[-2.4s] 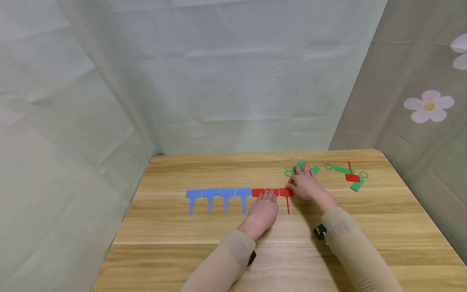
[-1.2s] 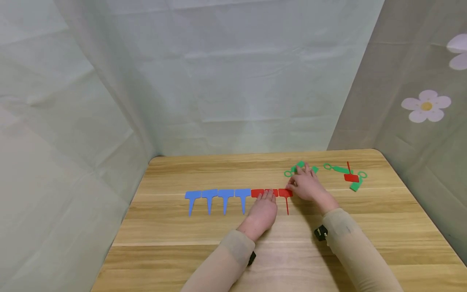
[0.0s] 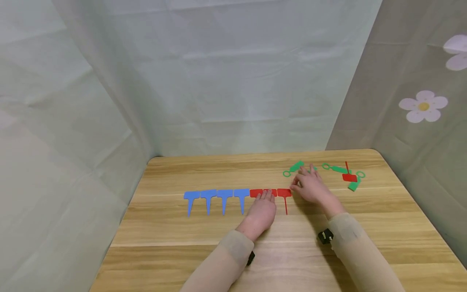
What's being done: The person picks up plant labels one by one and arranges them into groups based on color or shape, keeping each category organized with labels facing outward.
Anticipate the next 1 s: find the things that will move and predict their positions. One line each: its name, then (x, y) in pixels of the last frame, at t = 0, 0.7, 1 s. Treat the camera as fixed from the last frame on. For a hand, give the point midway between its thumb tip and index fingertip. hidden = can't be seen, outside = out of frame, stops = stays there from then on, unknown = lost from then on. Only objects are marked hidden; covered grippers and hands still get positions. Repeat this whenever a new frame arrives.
right hand: (285, 188) (299, 188) unknown

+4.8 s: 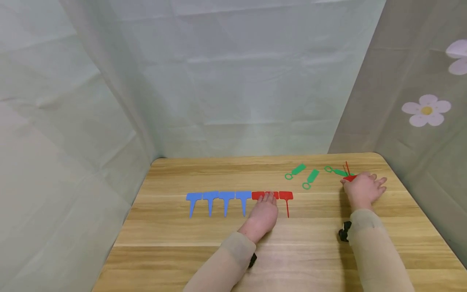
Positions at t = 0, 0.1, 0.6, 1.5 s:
right hand: (349, 179) (348, 180) (339, 181) unknown

